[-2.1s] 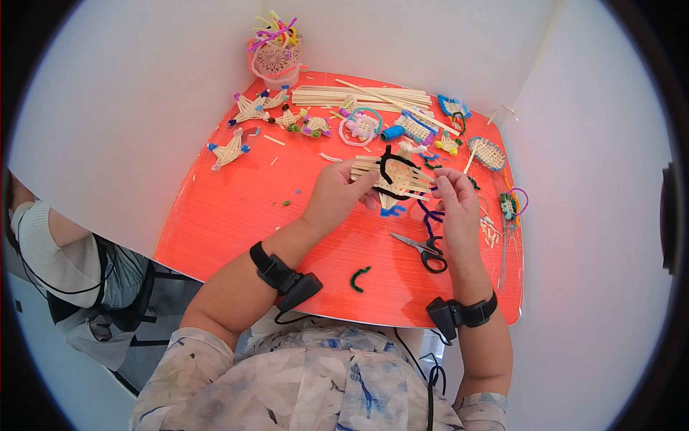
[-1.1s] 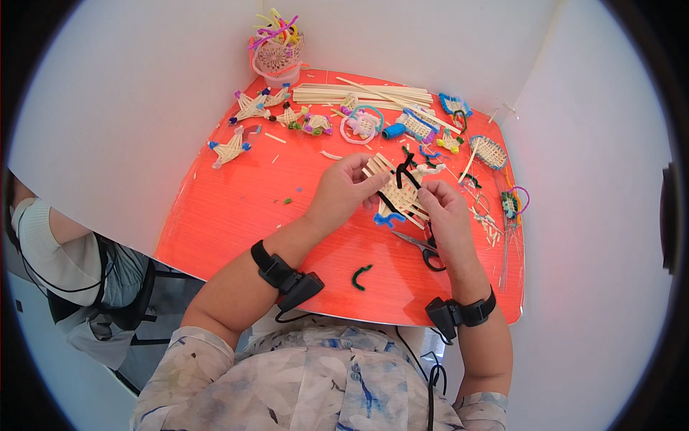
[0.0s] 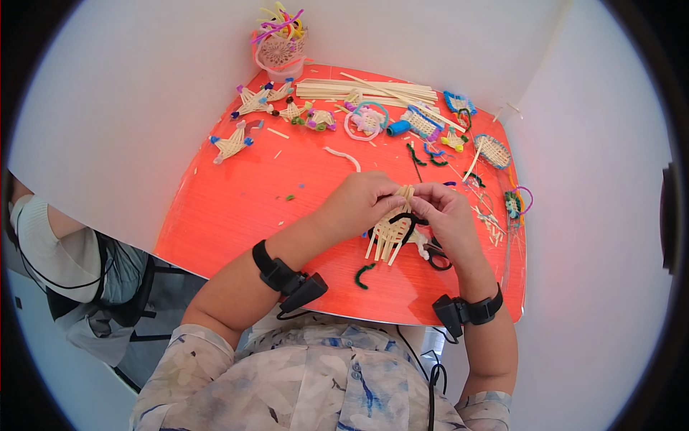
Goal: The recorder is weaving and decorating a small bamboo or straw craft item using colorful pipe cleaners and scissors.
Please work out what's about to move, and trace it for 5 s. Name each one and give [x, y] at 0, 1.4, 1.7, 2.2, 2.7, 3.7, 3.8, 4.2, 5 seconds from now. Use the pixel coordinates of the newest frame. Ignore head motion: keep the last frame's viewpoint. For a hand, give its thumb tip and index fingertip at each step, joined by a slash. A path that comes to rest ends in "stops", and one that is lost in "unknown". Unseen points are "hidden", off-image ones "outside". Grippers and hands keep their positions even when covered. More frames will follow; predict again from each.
left hand: [402, 201]/[399, 197] [400, 190]/[400, 191] [404, 199]/[403, 205] [407, 214]/[403, 220] [408, 204]/[404, 207] [405, 217]/[400, 212] stops
right hand: [410, 199]/[408, 192] [414, 193]/[414, 191] [414, 205]/[413, 198] [410, 219]/[409, 207] [412, 207]/[415, 197] [421, 205]/[415, 203] stops

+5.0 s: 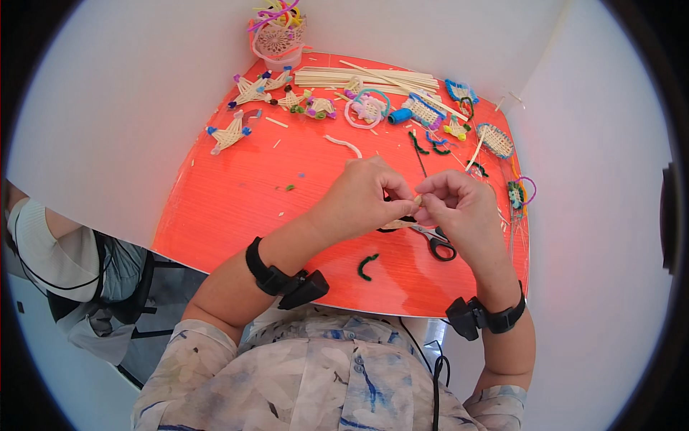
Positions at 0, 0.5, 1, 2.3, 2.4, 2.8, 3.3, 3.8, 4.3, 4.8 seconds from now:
woven bamboo craft with black trim: [394, 221] [401, 218] [409, 215] [313, 111] [335, 124] [362, 157] [360, 161] [376, 183] [377, 187] [383, 196]
white pipe cleaner: [347, 144] [347, 144] [347, 144] [347, 144] [347, 144] [347, 144] [376, 182] [392, 139] [395, 168] [417, 167]
left hand: [411, 210]/[402, 206] [414, 200]/[409, 198] [413, 197]/[418, 197] [280, 88]/[294, 91] [304, 96]/[318, 98] [354, 131]/[359, 139] [345, 128]/[355, 133] [383, 158]/[386, 160] [386, 167]/[383, 172] [395, 176]/[392, 175]
right hand: [427, 197]/[422, 193] [428, 193]/[422, 187] [422, 188]/[414, 173] [452, 189]/[455, 185] [437, 184]/[442, 180] [371, 152]/[374, 144] [363, 163]/[363, 151] [411, 152]/[415, 152] [403, 169]/[407, 167] [401, 166]/[406, 166]

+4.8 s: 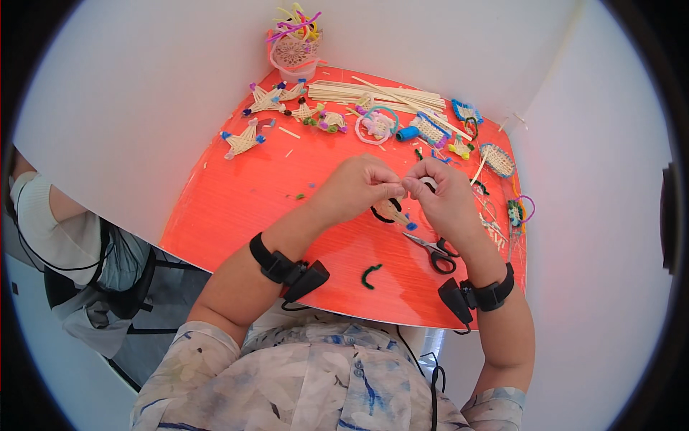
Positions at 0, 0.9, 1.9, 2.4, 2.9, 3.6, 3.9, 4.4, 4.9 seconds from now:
woven bamboo craft with black trim: [389, 209] [387, 213] [392, 208] [410, 216] [391, 211] [403, 217] [405, 221] stops
white pipe cleaner: [423, 182] hidden [412, 189] [420, 208] [413, 190] [414, 188] [420, 189] stops
left hand: [401, 190]/[398, 190] [399, 194]/[397, 196] [397, 197]/[397, 194] [411, 216]/[410, 210] [399, 194]/[398, 193] [408, 201]/[413, 199] [407, 197]/[413, 198] [408, 198]/[413, 199] [410, 202]/[413, 208]
right hand: [407, 181]/[412, 182] [417, 198]/[404, 192] [415, 209]/[411, 202] [423, 192]/[424, 192] [417, 212]/[415, 201] [426, 178]/[426, 166] [433, 191]/[429, 177] [428, 193]/[433, 188] [435, 187]/[431, 186]

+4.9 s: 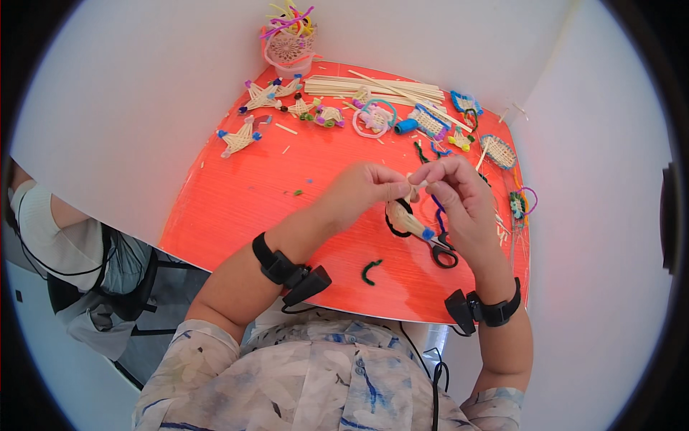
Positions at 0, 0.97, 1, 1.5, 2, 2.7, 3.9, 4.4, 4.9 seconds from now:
white pipe cleaner: [415, 185] [425, 202] [425, 202] [428, 190] [428, 191] [415, 202] [412, 190] [421, 214] [416, 187]
left hand: [409, 196]/[413, 202] [407, 197]/[409, 206] [408, 198]/[411, 206] [406, 190]/[407, 201] [410, 197]/[409, 207] [413, 213]/[411, 210] [405, 192]/[404, 190] [413, 218]/[410, 216] [411, 185]/[418, 194]
right hand: [434, 179]/[430, 178] [436, 204]/[435, 195] [437, 203]/[437, 197] [447, 194]/[444, 192] [447, 192]/[445, 188] [423, 193]/[422, 191] [426, 207]/[426, 202] [424, 200]/[434, 202] [427, 187]/[430, 186]

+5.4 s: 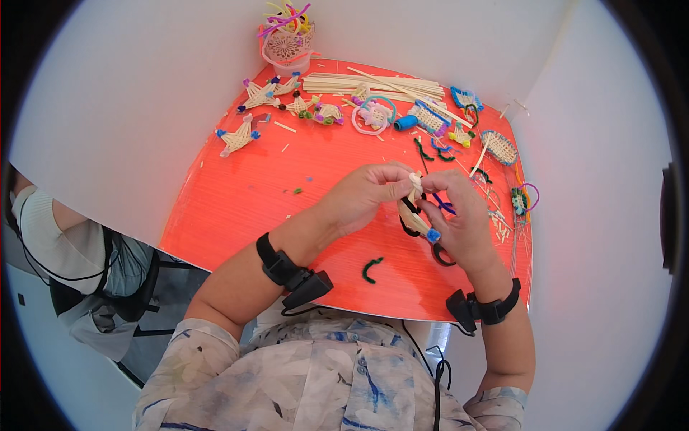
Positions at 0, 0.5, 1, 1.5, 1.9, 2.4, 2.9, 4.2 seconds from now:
woven bamboo craft with black trim: [412, 217] [414, 221] [411, 222] [410, 217] [410, 223] [419, 226] [411, 228] [409, 191]
white pipe cleaner: [416, 180] [419, 185] [420, 203] [425, 211] [423, 192] [427, 219] [427, 197] [405, 150]
left hand: [409, 181]/[419, 189] [411, 186]/[422, 192] [415, 206]/[417, 207] [413, 214]/[417, 215] [417, 195]/[422, 201] [421, 225]/[420, 222] [419, 199]/[419, 209] [400, 164]/[408, 174]
right hand: [422, 202]/[429, 184] [429, 195]/[431, 185] [431, 203]/[431, 207] [432, 212]/[434, 219] [437, 204]/[440, 188] [437, 227]/[431, 231] [436, 206]/[441, 201] [457, 145]/[439, 151]

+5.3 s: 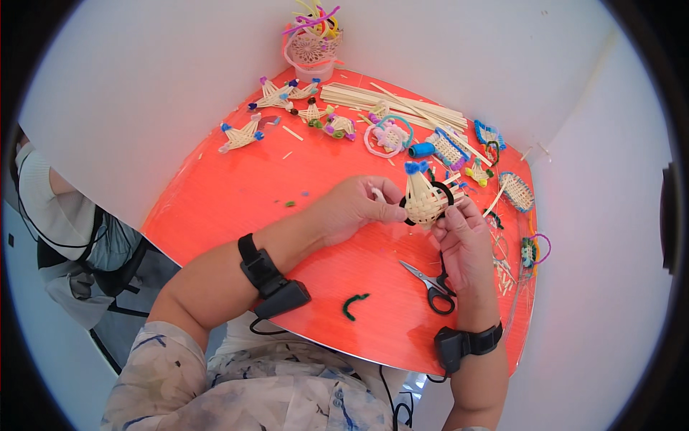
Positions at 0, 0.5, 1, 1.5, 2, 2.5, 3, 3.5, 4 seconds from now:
woven bamboo craft with black trim: [424, 199] [419, 198] [407, 212] [400, 216] [407, 220] [411, 203] [411, 207] [410, 208] [412, 226]
white pipe cleaner: [378, 195] [387, 227] [390, 238] [382, 238] hidden hidden hidden hidden hidden
left hand: [396, 209]/[396, 197] [402, 222]/[404, 209] [403, 218]/[403, 197] [400, 192]/[400, 204] [405, 201]/[403, 206] [408, 208]/[412, 198] [408, 217]/[413, 205] [409, 216]/[411, 207] [410, 234]/[413, 221]
right hand: [452, 208]/[448, 194] [436, 212]/[448, 196] [430, 219]/[434, 212] [424, 223]/[429, 213] [434, 215]/[434, 217] [425, 218]/[434, 210] [425, 220]/[433, 218] [427, 220]/[433, 218] [437, 219]/[437, 213]

